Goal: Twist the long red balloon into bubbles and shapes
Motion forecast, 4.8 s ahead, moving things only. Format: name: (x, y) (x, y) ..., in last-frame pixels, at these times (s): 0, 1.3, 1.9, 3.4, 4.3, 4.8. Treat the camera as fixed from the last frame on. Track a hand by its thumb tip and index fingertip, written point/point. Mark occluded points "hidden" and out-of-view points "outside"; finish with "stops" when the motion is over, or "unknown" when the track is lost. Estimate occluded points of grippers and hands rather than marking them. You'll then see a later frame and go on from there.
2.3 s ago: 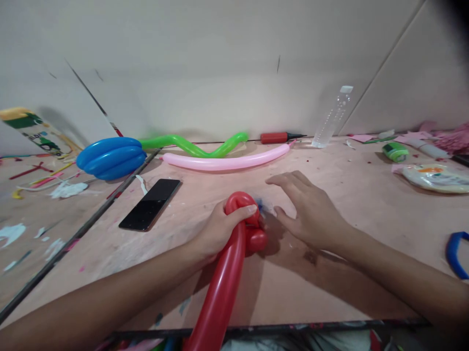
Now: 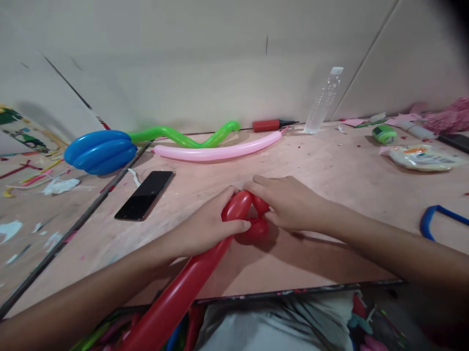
long red balloon: (213, 249) (220, 251) (214, 233) (220, 257) (195, 215) (227, 200)
left hand: (251, 220)/(248, 203) (248, 247)/(252, 246) (239, 197)/(229, 198) (258, 229)/(257, 216) (205, 249)/(223, 217) (217, 209)/(208, 213)
right hand: (269, 210)/(250, 202) (255, 234)/(245, 215) (250, 200)/(240, 197) (242, 234)/(228, 191) (257, 219)/(236, 204) (247, 216)/(233, 209)

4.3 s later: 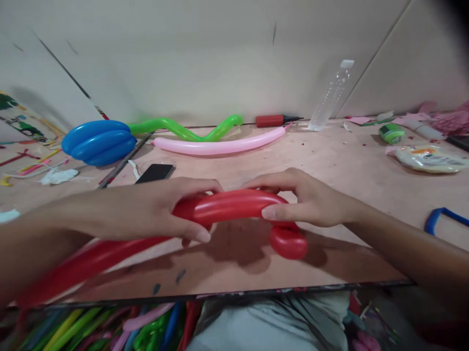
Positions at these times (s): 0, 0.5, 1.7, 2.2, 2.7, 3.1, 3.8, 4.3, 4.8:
long red balloon: (194, 211) (228, 196) (207, 193) (200, 198) (202, 199) (208, 217) (191, 225) (223, 207) (227, 190)
left hand: (205, 245)/(224, 213) (218, 204)/(208, 208) (191, 198)/(182, 202) (202, 212)/(194, 188) (225, 208)/(222, 193) (238, 199)/(235, 196) (233, 191)/(232, 199) (233, 213)/(233, 202) (234, 197)/(227, 188)
right hand: (258, 216)/(237, 200) (248, 213)/(234, 205) (280, 188)/(285, 187) (263, 202)/(266, 195) (262, 192)/(278, 186) (244, 205)/(233, 190) (247, 199)/(238, 191) (244, 217)/(238, 200) (254, 201)/(247, 184)

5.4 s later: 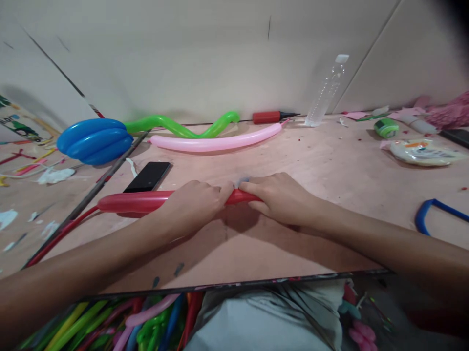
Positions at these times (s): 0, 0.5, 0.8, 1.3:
long red balloon: (205, 200) (204, 201) (215, 195) (215, 196)
left hand: (224, 205)/(222, 197) (229, 205)/(230, 200) (225, 202)/(218, 194) (222, 207)/(212, 198)
right hand: (246, 201)/(244, 200) (245, 204)/(240, 202) (254, 197)/(257, 194) (244, 203)/(251, 198)

